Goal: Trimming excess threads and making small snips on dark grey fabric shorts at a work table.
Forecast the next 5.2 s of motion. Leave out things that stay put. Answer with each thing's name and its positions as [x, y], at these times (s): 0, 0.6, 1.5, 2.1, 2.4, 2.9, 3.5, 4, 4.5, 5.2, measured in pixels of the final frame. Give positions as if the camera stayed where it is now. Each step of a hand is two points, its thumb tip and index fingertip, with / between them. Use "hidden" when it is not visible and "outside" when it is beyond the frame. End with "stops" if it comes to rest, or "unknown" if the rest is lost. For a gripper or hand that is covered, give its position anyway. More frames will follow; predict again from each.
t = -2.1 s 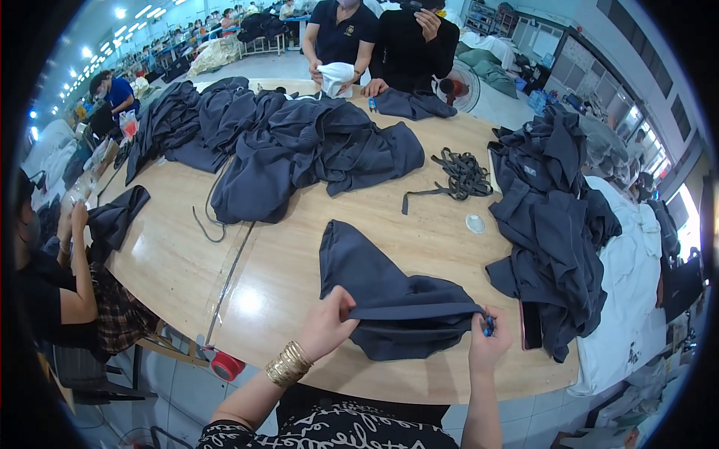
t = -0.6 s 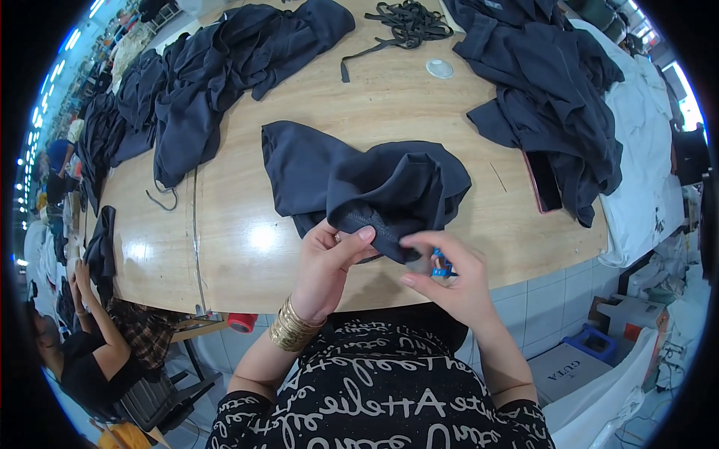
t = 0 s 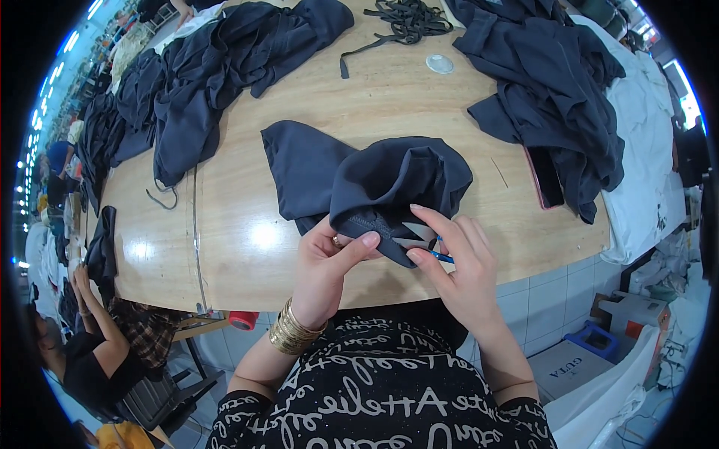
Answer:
dark grey shorts: [363, 186] [365, 186] [363, 186] [362, 185] [364, 185] [352, 184] [342, 187] [355, 184] stops
blue-handled thread snips: [427, 244] [424, 242] [425, 246] [422, 246] [426, 244] [420, 217] [433, 203] [418, 232] [409, 232] [407, 231]
right hand: [409, 255]/[421, 211] [407, 251]/[418, 211] [410, 252]/[425, 231] [411, 251]/[425, 232] [413, 250]/[426, 229] [393, 216]/[387, 204] [405, 201]/[406, 182] [403, 238]/[417, 223] [396, 238]/[411, 220] [395, 235]/[410, 221]

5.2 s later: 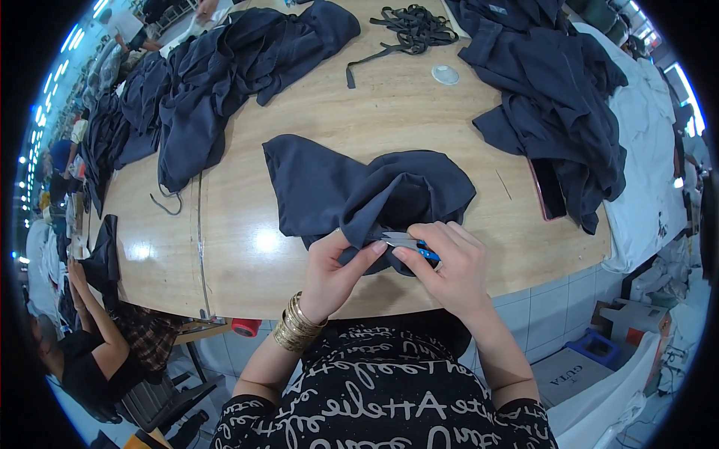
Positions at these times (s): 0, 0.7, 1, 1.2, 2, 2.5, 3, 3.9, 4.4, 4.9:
blue-handled thread snips: [412, 245] [412, 246] [415, 246] [422, 245] [409, 246] [410, 245] [417, 244] [419, 231] [415, 236] [416, 239]
left hand: [379, 247]/[382, 233] [376, 248]/[379, 234] [374, 248]/[377, 234] [370, 245]/[375, 233] [370, 241]/[376, 235] [370, 243]/[378, 236] [370, 243]/[378, 236] [383, 254]/[384, 244] [387, 259]/[388, 248] [388, 260]/[388, 248]
right hand: [400, 248]/[416, 235] [396, 249]/[412, 239] [399, 248]/[414, 236] [405, 250]/[419, 235] [397, 252]/[412, 237] [399, 249]/[413, 235] [402, 251]/[412, 235] [396, 242]/[399, 243] stops

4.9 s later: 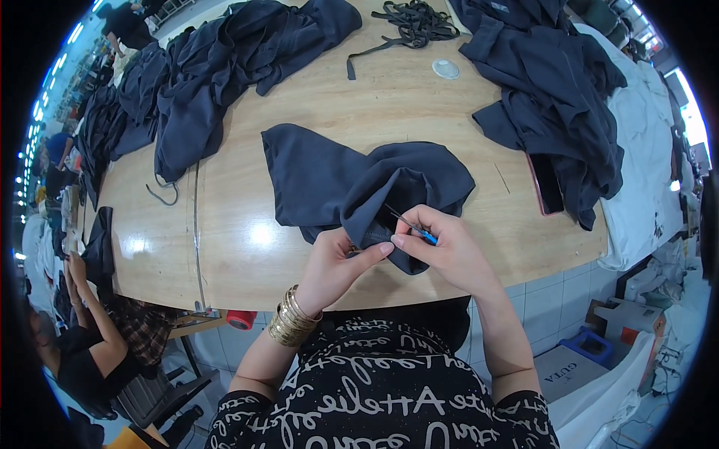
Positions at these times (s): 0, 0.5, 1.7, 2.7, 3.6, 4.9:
blue-handled thread snips: [417, 229] [421, 224] [422, 221] [415, 249] [411, 250] [420, 258]
left hand: [388, 249]/[388, 237] [386, 249]/[387, 238] [388, 251]/[389, 239] [382, 249]/[386, 245] [385, 252]/[387, 247] [340, 211]/[357, 207]
right hand: [397, 238]/[402, 233] [400, 240]/[406, 240] [401, 236]/[406, 239] [402, 257]/[419, 243] [400, 256]/[416, 242] [418, 258]/[416, 247]

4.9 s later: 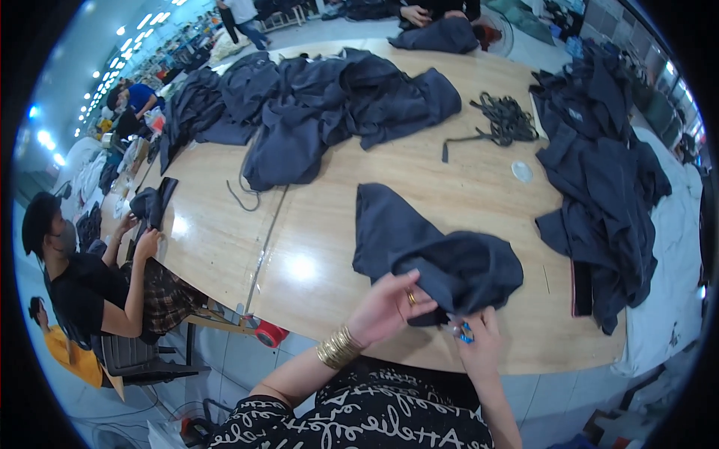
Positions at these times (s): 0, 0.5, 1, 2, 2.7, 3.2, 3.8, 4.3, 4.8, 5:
blue-handled thread snips: [463, 330] [491, 326] [489, 329] [481, 306] [466, 313] [467, 314] [471, 311] [473, 313] [468, 315] [465, 318]
left hand: [417, 275]/[432, 275] [423, 292]/[423, 285] [432, 302]/[437, 304] [432, 303]/[441, 308] [431, 298]/[444, 307] [429, 300]/[443, 308] [432, 304]/[446, 308] [430, 302]/[444, 306] [431, 302]/[442, 306] [434, 308]/[438, 306]
right hand: [460, 330]/[463, 320] [475, 316]/[465, 329] [467, 320]/[478, 309] [467, 305]/[479, 296] [456, 314]/[469, 304] [458, 317]/[472, 305] [459, 311]/[473, 302] [463, 312]/[475, 303] [457, 315]/[467, 306] [454, 320]/[466, 312]

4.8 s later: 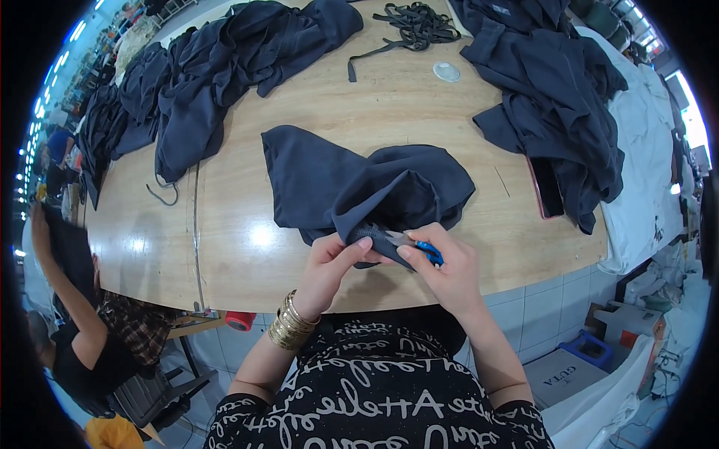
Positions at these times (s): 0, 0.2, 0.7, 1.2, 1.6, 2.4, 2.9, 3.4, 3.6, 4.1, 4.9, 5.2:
blue-handled thread snips: [416, 246] [413, 249] [412, 248] [437, 234] [456, 247] [497, 254] [482, 247] [478, 247] [474, 259] [447, 251] [448, 250] [444, 256]
right hand: [402, 249]/[413, 235] [401, 255]/[413, 243] [402, 252]/[413, 240] [432, 240]/[436, 237] [429, 244]/[443, 229] [471, 237]/[487, 243] [461, 236]/[473, 240] [454, 241]/[469, 237] [444, 249]/[451, 235] [441, 251]/[440, 237] [432, 262]/[448, 233] [430, 264]/[445, 246]

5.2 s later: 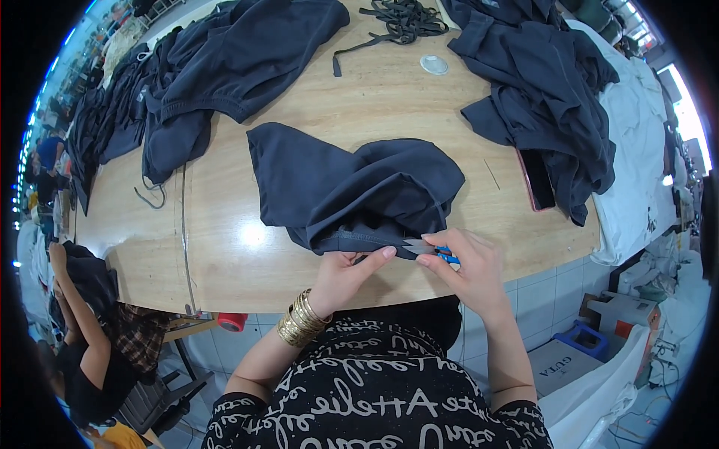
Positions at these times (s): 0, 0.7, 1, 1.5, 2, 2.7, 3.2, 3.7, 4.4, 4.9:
dark grey shorts: [353, 189] [353, 189] [353, 188] [354, 188] [354, 189] [354, 191] [342, 190] [330, 183] [345, 188] [356, 191]
blue-handled thread snips: [434, 251] [421, 249] [419, 248] [420, 248] [416, 247] [417, 250] [411, 249] [426, 239] [443, 240] [438, 245]
left hand: [387, 254]/[391, 245] [386, 253]/[391, 242] [387, 253]/[391, 243] [387, 252]/[390, 240] [387, 255]/[392, 243] [389, 255]/[390, 243] [384, 255]/[383, 248] [397, 244]/[404, 235] [395, 250]/[400, 248] [388, 251]/[392, 241]
right hand: [420, 260]/[434, 241] [410, 254]/[427, 242] [409, 252]/[426, 244] [409, 252]/[427, 246] [406, 253]/[425, 244] [406, 256]/[422, 245] [399, 257]/[415, 242] [412, 238]/[418, 233] [428, 249]/[445, 222] [424, 251]/[440, 238]

